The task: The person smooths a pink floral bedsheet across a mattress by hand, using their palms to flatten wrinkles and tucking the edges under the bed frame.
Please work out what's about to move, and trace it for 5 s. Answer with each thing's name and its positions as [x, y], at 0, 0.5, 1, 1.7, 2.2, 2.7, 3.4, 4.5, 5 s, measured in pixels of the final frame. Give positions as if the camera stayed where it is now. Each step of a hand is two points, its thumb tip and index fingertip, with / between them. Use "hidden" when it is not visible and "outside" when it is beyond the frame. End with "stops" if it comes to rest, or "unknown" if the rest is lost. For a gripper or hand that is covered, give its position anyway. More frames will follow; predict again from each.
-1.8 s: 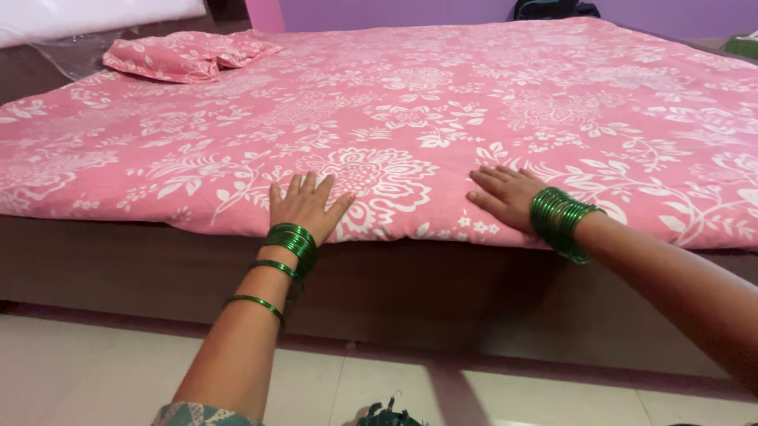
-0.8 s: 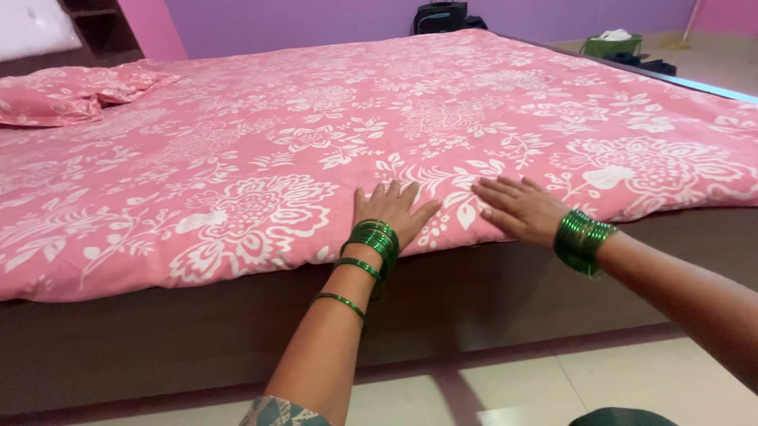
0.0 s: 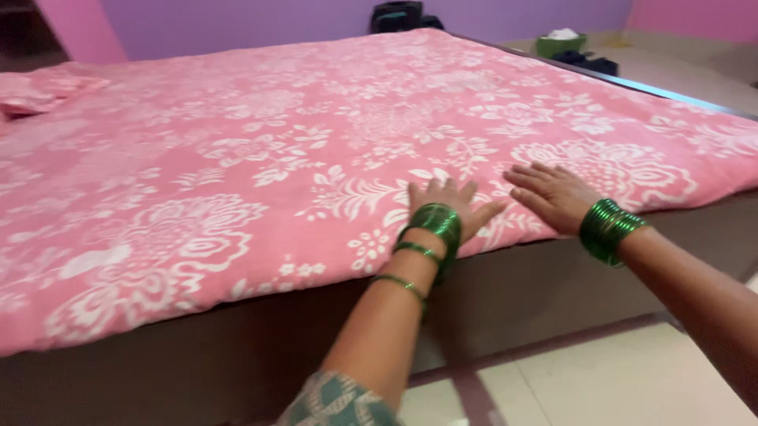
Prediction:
pink floral bedsheet: [332, 154] [342, 154] [333, 153] [321, 157] [263, 156] [255, 154] [233, 175] [286, 197] [295, 213]
left hand: [509, 207]/[476, 182] [503, 205]/[473, 182] [512, 217]/[477, 181] [467, 270]/[448, 182] [344, 304]/[321, 217] [262, 324]/[241, 226] [267, 320]/[241, 225] [233, 326]/[224, 219] [208, 306]/[220, 222]
right hand: [520, 197]/[509, 173] [589, 162]/[578, 149] [592, 212]/[588, 174] [480, 265]/[455, 200] [387, 313]/[359, 237] [315, 255]/[318, 205] [327, 284]/[311, 213] [351, 185]/[348, 165] [311, 196]/[295, 178]

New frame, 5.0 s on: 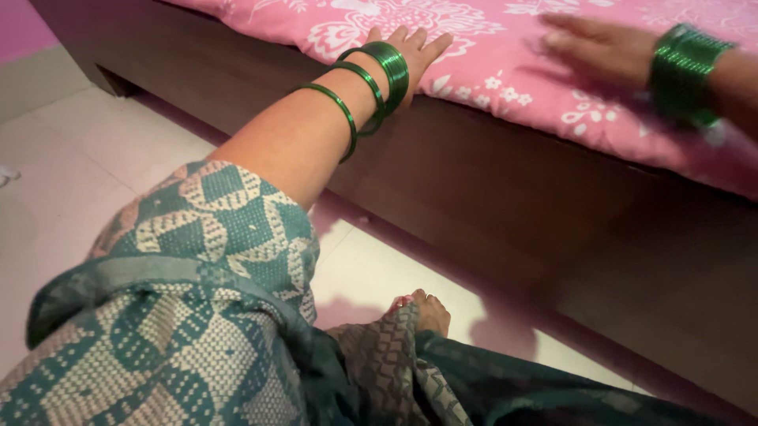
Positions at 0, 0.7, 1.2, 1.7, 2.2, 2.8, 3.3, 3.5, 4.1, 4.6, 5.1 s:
pink floral bedsheet: [521, 59] [537, 76] [522, 63] [518, 57] [411, 21] [444, 61] [396, 1] outside [397, 8] outside [419, 1]
left hand: [397, 107]/[448, 35] [390, 90]/[445, 34] [391, 84]/[432, 41] [413, 61]/[422, 56] [406, 74]/[425, 38] [395, 89]/[418, 57] [387, 75]/[408, 41] [361, 74]/[361, 55] outside [372, 3]/outside [370, 3]/outside
right hand: [557, 38]/[547, 22] [633, 55]/[613, 51] [638, 75]/[628, 59] [632, 149]/[635, 118] [414, 214]/[426, 180] [574, 196]/[603, 166] [447, 53]/[447, 35] [410, 35]/[399, 23] [387, 20]/[393, 4] [309, 85]/[282, 47] [367, 28]/[387, 2]

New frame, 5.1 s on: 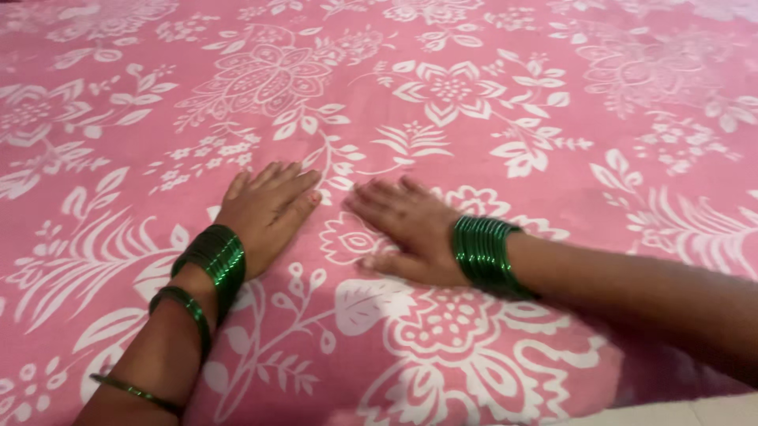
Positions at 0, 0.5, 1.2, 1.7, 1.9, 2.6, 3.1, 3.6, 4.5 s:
pink floral bedsheet: [385, 183] [432, 164] [402, 167] [432, 195] [443, 200] [449, 203] [440, 212] [400, 227] [365, 218]
left hand: [312, 203]/[315, 173] [308, 206]/[313, 172] [307, 203]/[308, 173] [287, 203]/[289, 167] [285, 206]/[286, 170] [287, 205]/[286, 167] [330, 223]/[317, 182] [385, 397]/[405, 293] [359, 329]/[368, 267]
right hand: [360, 268]/[344, 201] [355, 322]/[325, 250] [367, 263]/[351, 202] [354, 271]/[326, 215] [350, 274]/[322, 219] [354, 283]/[322, 226] [344, 365]/[313, 280] [457, 397]/[395, 345] [413, 412]/[398, 356]

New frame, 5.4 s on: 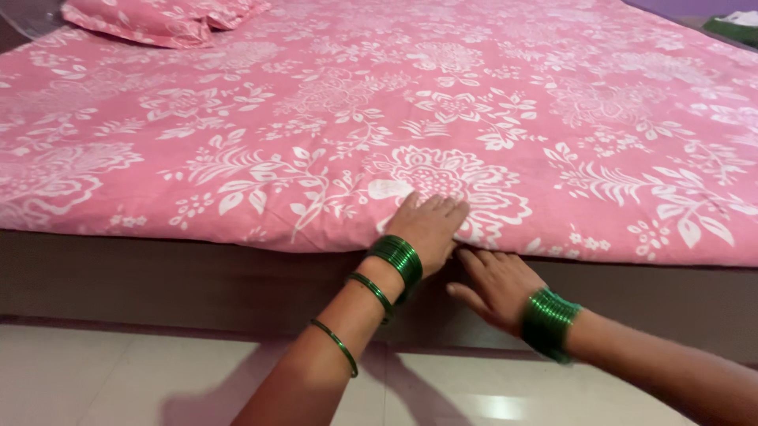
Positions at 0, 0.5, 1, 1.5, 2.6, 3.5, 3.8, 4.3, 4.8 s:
pink floral bedsheet: [385, 118] [370, 106] [373, 112] [387, 133] [384, 146] [371, 121] [359, 114] [338, 107] [322, 103]
left hand: [451, 239]/[463, 202] [419, 252]/[402, 179] [354, 256]/[335, 194] [346, 273]/[333, 192] [348, 261]/[333, 188] [347, 267]/[331, 187] [309, 174]/[281, 124] [238, 168]/[200, 159] [225, 185]/[194, 168]
right hand: [453, 290]/[463, 248] [449, 197]/[447, 161] [399, 261]/[375, 221] [365, 257]/[358, 199] [371, 292]/[347, 219] [364, 247]/[353, 192] [351, 288]/[330, 221] [337, 171]/[340, 136] [313, 179]/[293, 152]

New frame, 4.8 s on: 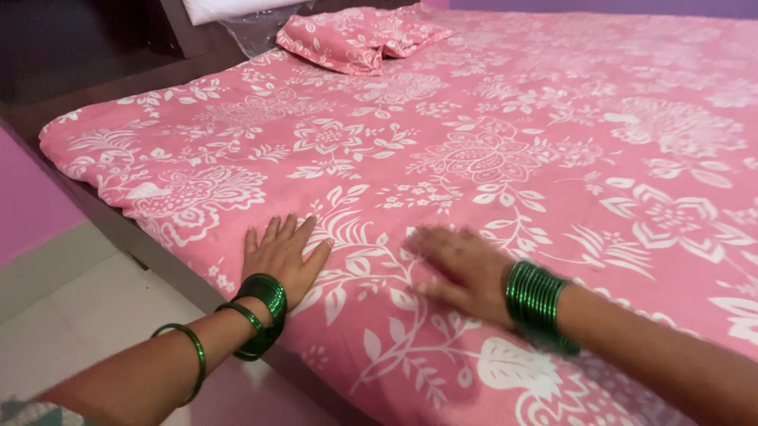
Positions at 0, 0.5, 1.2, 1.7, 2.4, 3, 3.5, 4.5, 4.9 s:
pink floral bedsheet: [462, 183] [470, 196] [434, 191] [429, 235] [432, 232] [370, 219] [372, 218] [339, 212] [325, 222]
left hand: [327, 247]/[308, 217] [323, 255]/[308, 222] [319, 251]/[309, 222] [324, 250]/[313, 222] [323, 252]/[315, 222] [327, 248]/[319, 221] [317, 251]/[309, 221] [275, 279]/[319, 263] [264, 269]/[323, 252]
right hand: [415, 288]/[406, 237] [390, 276]/[370, 223] [349, 340]/[338, 293] [370, 262]/[400, 223] [366, 260]/[385, 223] [370, 266]/[388, 230] [314, 322]/[335, 271] [221, 419]/[209, 372] [271, 321]/[285, 317]

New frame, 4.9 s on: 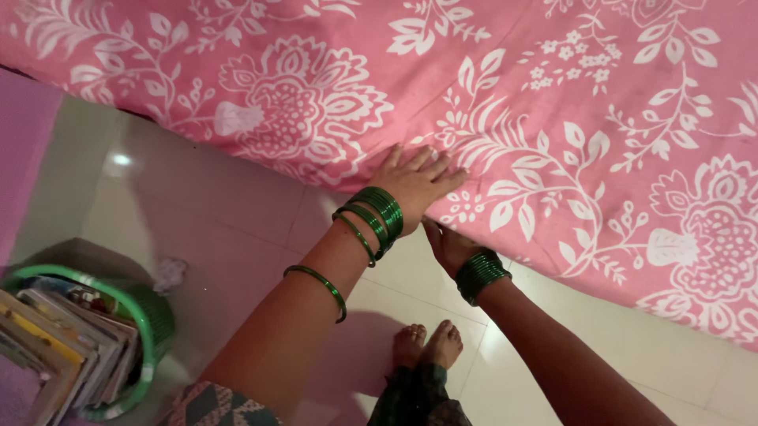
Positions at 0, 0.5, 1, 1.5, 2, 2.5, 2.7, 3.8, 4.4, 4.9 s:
pink floral bedsheet: [450, 118] [447, 116] [445, 109] [380, 90] [350, 94] [348, 104] [342, 99] [323, 97] [300, 81] [303, 53]
left hand: [418, 193]/[471, 166] [493, 270]/[531, 195] [375, 252]/[415, 156] [339, 214]/[388, 151] [318, 175]/[371, 145] [337, 164]/[371, 145] [335, 171]/[371, 146] [259, 179]/[292, 107] [279, 169]/[297, 112] [269, 154]/[301, 115]
right hand: [426, 223]/[427, 210] [461, 262]/[477, 258] [379, 253]/[393, 214] [354, 229]/[371, 204] [323, 218]/[336, 206] [318, 216]/[334, 188] [301, 230]/[305, 196] [274, 180]/[295, 130] [302, 109]/[332, 72] [307, 111]/[335, 76]

